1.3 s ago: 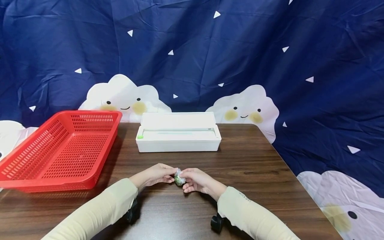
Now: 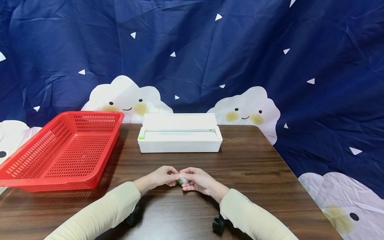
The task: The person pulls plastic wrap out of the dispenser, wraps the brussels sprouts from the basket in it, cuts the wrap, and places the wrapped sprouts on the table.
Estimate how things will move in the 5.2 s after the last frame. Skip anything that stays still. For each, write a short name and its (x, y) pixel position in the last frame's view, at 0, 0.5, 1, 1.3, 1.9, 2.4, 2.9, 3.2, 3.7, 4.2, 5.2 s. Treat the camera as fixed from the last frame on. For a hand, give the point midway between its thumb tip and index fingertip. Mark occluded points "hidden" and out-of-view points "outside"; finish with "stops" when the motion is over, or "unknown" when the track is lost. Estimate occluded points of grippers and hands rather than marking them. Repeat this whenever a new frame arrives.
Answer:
plastic-wrapped brussels sprout: (182, 181) (181, 172) (181, 171) (182, 168) (183, 167) (181, 166) (181, 166) (180, 166) (177, 167) (174, 167) (174, 168)
left hand: (184, 176) (187, 174) (186, 172) (186, 167) (184, 166) (182, 164) stops
right hand: (185, 174) (186, 170) (186, 173) (188, 169) (192, 164) (192, 165) (191, 166) (191, 165) (190, 164) (193, 164) (190, 165)

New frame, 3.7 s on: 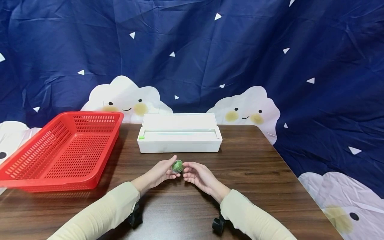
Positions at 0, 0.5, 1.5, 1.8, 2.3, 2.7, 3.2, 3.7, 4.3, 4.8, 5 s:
left hand: (184, 160) (181, 160) (182, 161) (185, 164) (184, 165) (183, 165) (184, 169) (183, 166) (181, 165) stops

